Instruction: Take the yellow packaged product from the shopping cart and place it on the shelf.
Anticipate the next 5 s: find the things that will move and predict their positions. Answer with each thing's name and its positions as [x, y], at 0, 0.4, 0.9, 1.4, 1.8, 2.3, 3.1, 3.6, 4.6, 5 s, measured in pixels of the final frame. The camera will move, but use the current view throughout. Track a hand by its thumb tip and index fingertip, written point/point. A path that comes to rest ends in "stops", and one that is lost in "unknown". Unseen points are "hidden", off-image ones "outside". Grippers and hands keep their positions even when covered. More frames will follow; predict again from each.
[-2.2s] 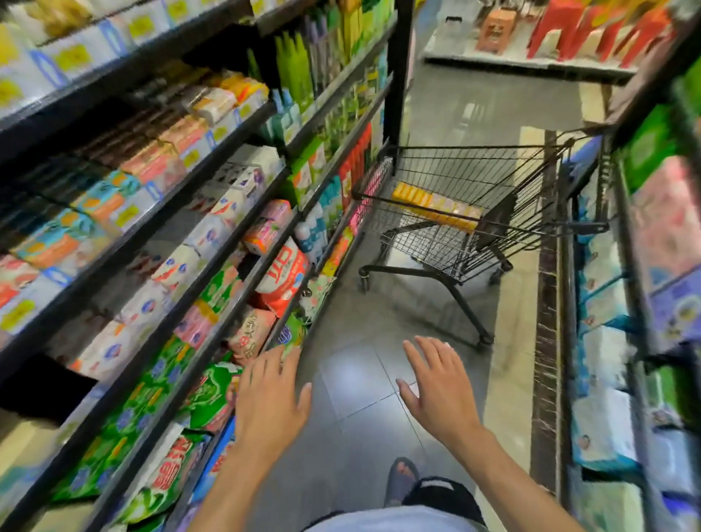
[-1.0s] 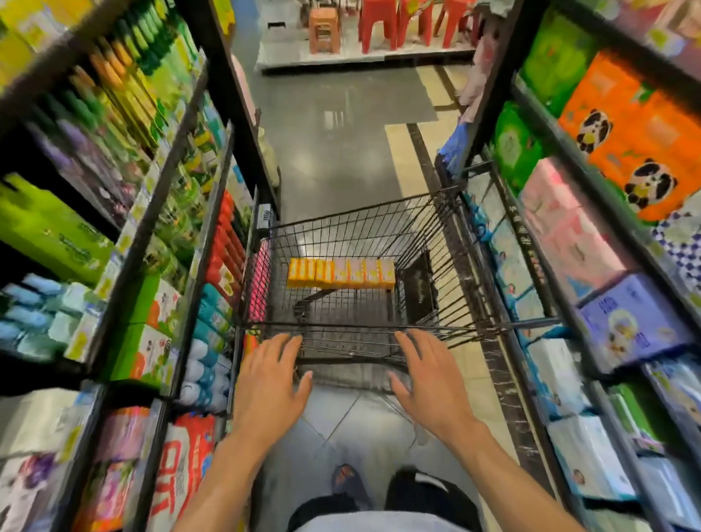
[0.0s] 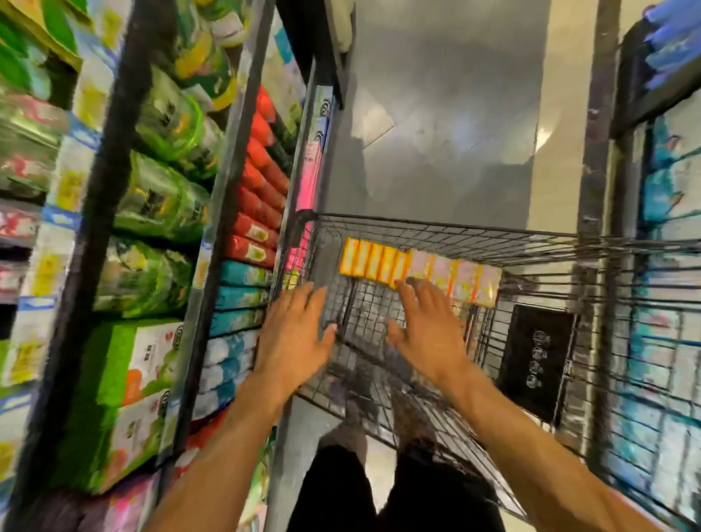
yellow soap box: [349, 257] [349, 257] [350, 253] [349, 263] [340, 272] [329, 293] [260, 391] outside outside outside
yellow soap box: [361, 259] [361, 259] [361, 255] [359, 265] [361, 281] [369, 310] [381, 387] outside outside outside
left hand: [333, 324]/[320, 289] [342, 286]/[336, 255] [336, 275]/[347, 235] [337, 284]/[349, 242] [342, 298]/[334, 251] [342, 311]/[321, 266] [255, 400]/[246, 364] outside outside outside
right hand: [388, 320]/[403, 286] [369, 288]/[379, 258] [355, 277]/[371, 239] [350, 280]/[369, 247] [351, 296]/[369, 261] [360, 326]/[379, 282] [373, 400]/[378, 364] outside outside outside

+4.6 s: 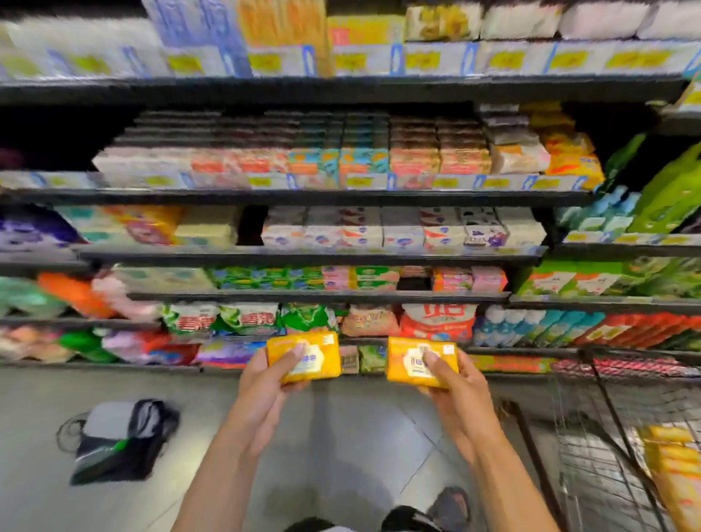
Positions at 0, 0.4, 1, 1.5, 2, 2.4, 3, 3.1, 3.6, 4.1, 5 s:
yellow soap box: [305, 356] [158, 363] [87, 253] [15, 180] [35, 146] [60, 146] [97, 145] [101, 142] [95, 138] [11, 121] [11, 121]
yellow soap box: [422, 362] [288, 345] [210, 243] [144, 197] [102, 191] [88, 201] [87, 218] [84, 220] [92, 216] [51, 186] [60, 143]
left hand: [303, 351]/[301, 342] [166, 367]/[165, 349] [88, 255]/[95, 250] [16, 179]/[29, 177] [43, 156]/[40, 136] [67, 151]/[59, 129] [96, 151]/[95, 130] [99, 146]/[99, 126] [90, 142]/[87, 112] [31, 189]/[34, 164] [36, 144]/[39, 123]
right hand: [424, 359]/[425, 347] [282, 350]/[299, 331] [204, 240]/[221, 233] [140, 196]/[158, 183] [93, 193]/[120, 183] [77, 203]/[110, 191] [72, 223]/[110, 207] [66, 225]/[110, 208] [77, 219]/[116, 204] [49, 189]/[82, 171] [115, 187]/[115, 153]

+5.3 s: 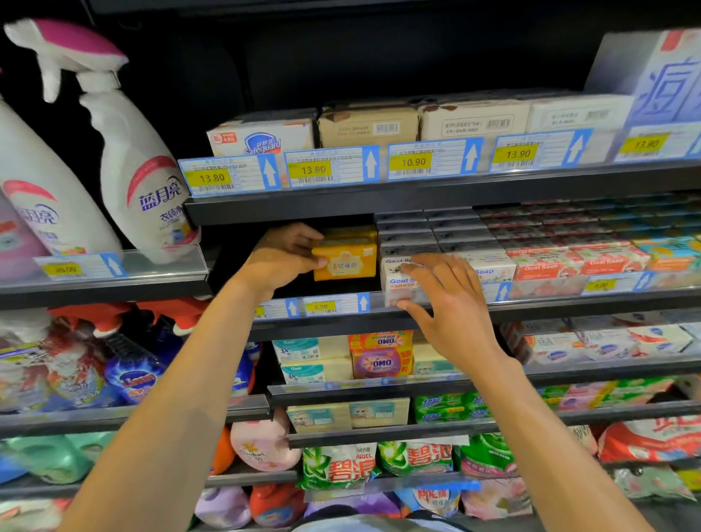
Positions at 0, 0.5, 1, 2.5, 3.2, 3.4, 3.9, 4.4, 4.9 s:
left hand: [325, 264]/[323, 241] [330, 261]/[327, 241] [331, 258]/[330, 235] outside/[682, 475] outside outside outside outside outside
right hand: [403, 298]/[410, 267] [406, 298]/[411, 266] [406, 299]/[411, 265] outside outside outside outside outside outside

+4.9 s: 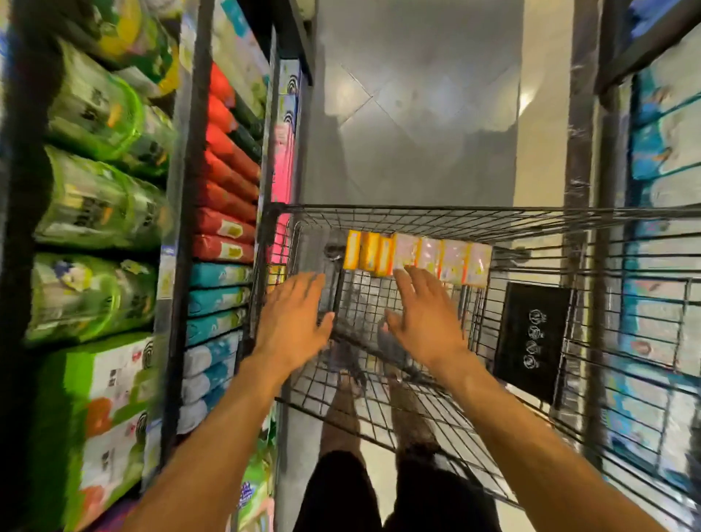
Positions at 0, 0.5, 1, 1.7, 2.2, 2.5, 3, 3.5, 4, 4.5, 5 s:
yellow soap box: [353, 250] [353, 250] [353, 240] [328, 272] [302, 347] [274, 417] outside outside outside outside outside
yellow soap box: [371, 252] [371, 252] [367, 243] [376, 286] [391, 352] [392, 379] outside outside outside outside outside
left hand: [332, 312]/[319, 274] [349, 265]/[344, 227] [348, 257]/[353, 216] [339, 296]/[315, 245] [313, 350]/[280, 315] [261, 440]/[236, 418] outside outside outside outside unknown
right hand: [388, 311]/[399, 270] [369, 272]/[380, 238] [363, 260]/[373, 219] [360, 299]/[380, 256] [380, 396]/[358, 335] [397, 421]/[383, 396] outside outside outside outside outside

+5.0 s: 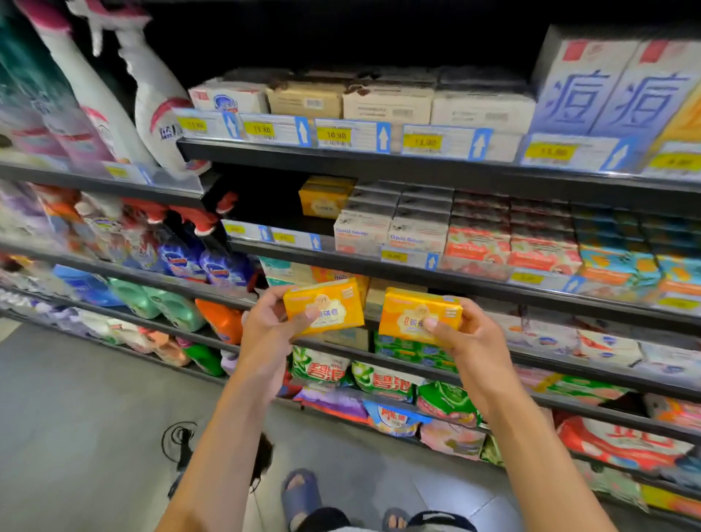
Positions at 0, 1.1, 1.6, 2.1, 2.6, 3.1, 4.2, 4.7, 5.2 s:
yellow soap box: [324, 307] [295, 211] [313, 217] [318, 212] [319, 211] [317, 200] stops
yellow soap box: [419, 317] [344, 281] [344, 297] [340, 299] [337, 287] [300, 245] [308, 219] stops
left hand: [319, 310]/[302, 292] [288, 209]/[283, 189] [304, 221]/[298, 202] [308, 213]/[301, 187] [308, 211]/[308, 180] [285, 252]/[289, 231] [300, 225]/[296, 204] [300, 223]/[290, 200] [291, 214]/[289, 190]
right hand: [425, 321]/[431, 302] [343, 286]/[366, 270] [343, 305]/[363, 289] [338, 307]/[362, 289] [334, 296]/[357, 280] [307, 252]/[325, 233] [343, 249]/[354, 220] [342, 249]/[355, 221] [343, 257]/[358, 220]

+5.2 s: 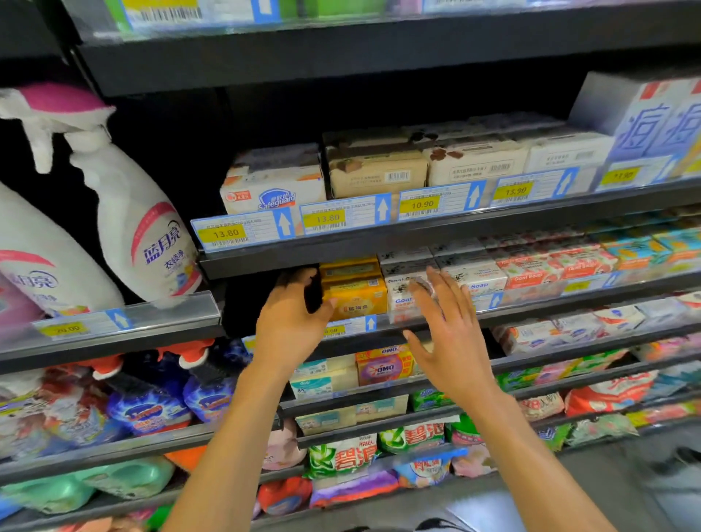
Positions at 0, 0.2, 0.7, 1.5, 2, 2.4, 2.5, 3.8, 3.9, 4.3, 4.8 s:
left hand: [333, 300]/[314, 273] [353, 344]/[350, 309] [560, 453]/[552, 403] outside outside outside outside outside outside outside outside
right hand: [408, 327]/[415, 283] [431, 348]/[449, 304] [621, 476]/[647, 429] outside outside outside outside outside outside outside outside

